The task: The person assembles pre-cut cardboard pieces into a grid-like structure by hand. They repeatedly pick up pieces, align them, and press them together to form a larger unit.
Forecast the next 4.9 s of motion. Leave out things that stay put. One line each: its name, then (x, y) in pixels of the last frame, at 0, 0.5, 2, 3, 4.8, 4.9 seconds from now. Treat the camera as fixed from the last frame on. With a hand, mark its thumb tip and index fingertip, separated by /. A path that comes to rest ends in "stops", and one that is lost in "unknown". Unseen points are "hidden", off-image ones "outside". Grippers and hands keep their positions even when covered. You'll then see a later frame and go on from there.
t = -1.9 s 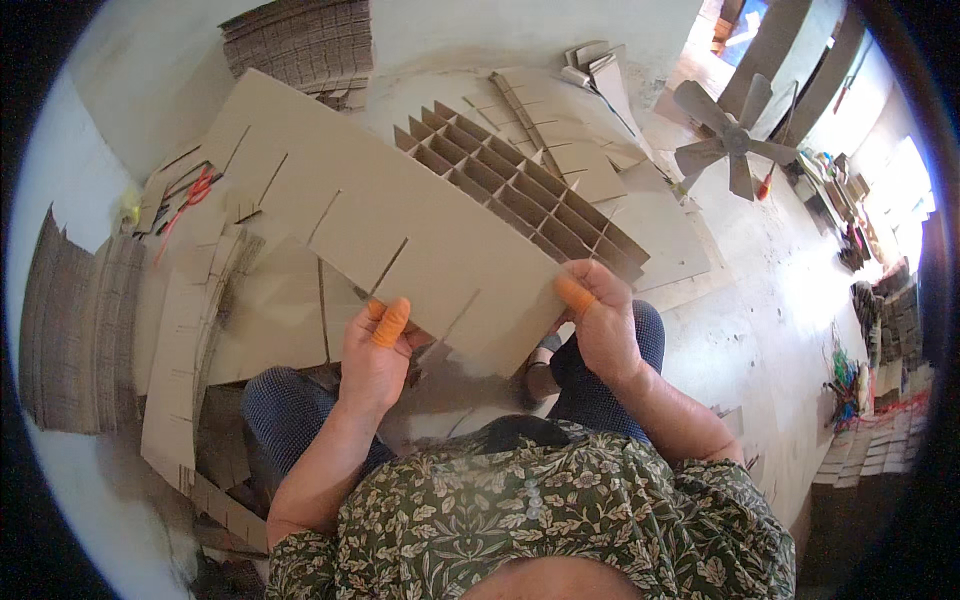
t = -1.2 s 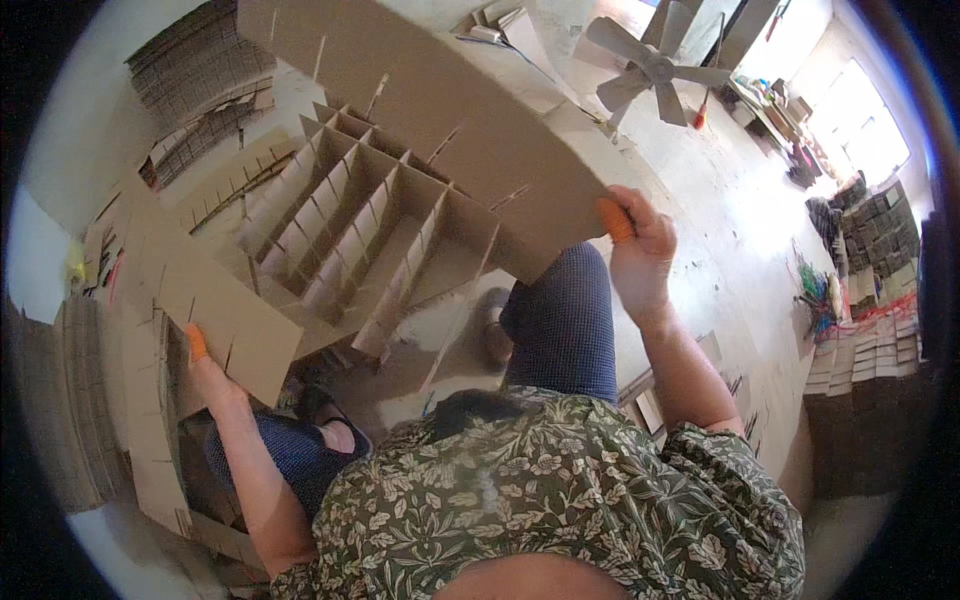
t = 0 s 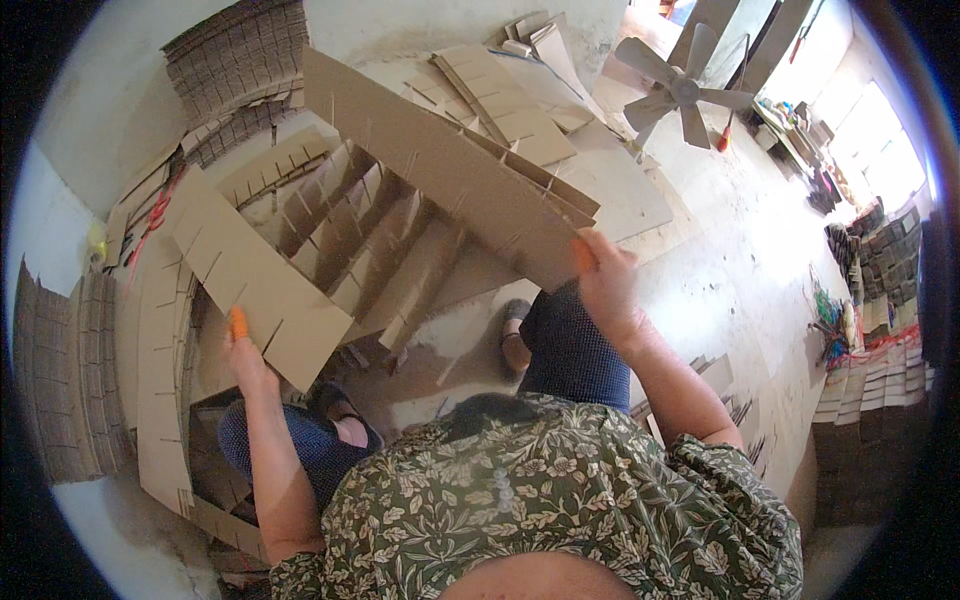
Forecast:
slotted cardboard strip: (442, 165) (438, 190) (445, 180) (439, 183) hidden hidden
slotted cardboard strip: (252, 276) (251, 277) (271, 285) (271, 285) (423, 158) (420, 159)
left hand: (236, 307)/(244, 301) (235, 305)/(245, 302) (267, 305)/(243, 291) (251, 311)/(221, 308) (309, 312)/(314, 297) (310, 311)/(315, 297)
right hand: (579, 244)/(580, 234) (567, 238)/(569, 238) (547, 246)/(533, 200) (547, 247)/(531, 209) (555, 223)/(530, 180) (552, 226)/(527, 183)

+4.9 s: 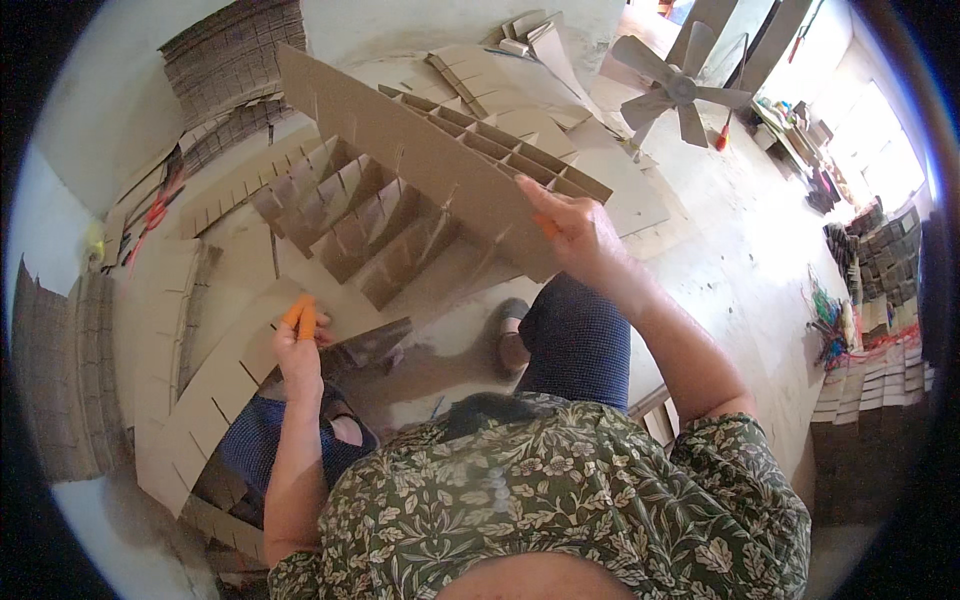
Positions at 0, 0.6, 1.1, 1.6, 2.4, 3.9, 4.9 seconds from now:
slotted cardboard strip: (417, 159) (415, 190) (407, 179) (416, 191) (435, 204) (433, 233) hidden
slotted cardboard strip: (228, 382) (232, 379) (232, 367) (232, 367) (228, 376) (243, 371) (299, 229)
slotted cardboard strip: hidden hidden hidden hidden hidden (533, 84) (240, 92)
left hand: (307, 311)/(312, 296) (320, 306)/(326, 296) (384, 314)/(382, 294) (448, 347)/(436, 349) (312, 296)/(330, 294) (340, 320)/(345, 313) (298, 312)/(301, 308)
right hand: (549, 223)/(523, 181) (520, 231)/(496, 189) (512, 221)/(486, 181) (536, 248)/(515, 200) (520, 217)/(511, 186) (605, 111)/(605, 109) (481, 285)/(474, 283)

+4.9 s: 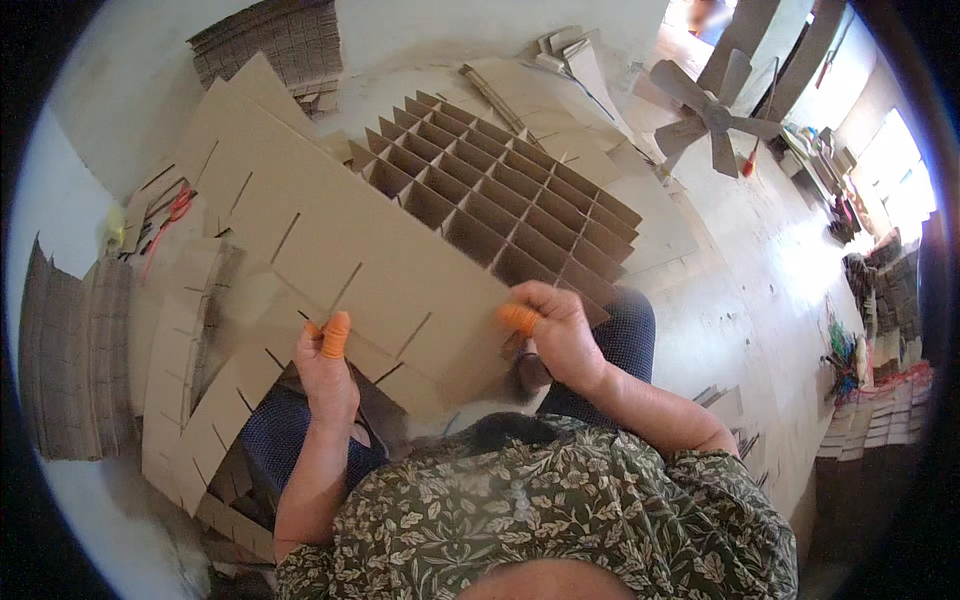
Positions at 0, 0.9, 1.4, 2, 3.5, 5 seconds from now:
slotted cardboard strip: (338, 240) (291, 274) (303, 278) (355, 245) (438, 216) (460, 223)
slotted cardboard strip: (285, 102) (480, 193) (461, 239) (474, 269) hidden hidden
left hand: (328, 317)/(332, 313) (270, 300)/(288, 294) (274, 300)/(288, 294) (331, 298)/(351, 291) (477, 349)/(471, 335) (332, 296)/(337, 286)
right hand: (508, 306)/(502, 304) (615, 295)/(618, 287) (574, 313)/(570, 308) (469, 387)/(467, 299) (557, 316)/(540, 263) (578, 290)/(575, 251)

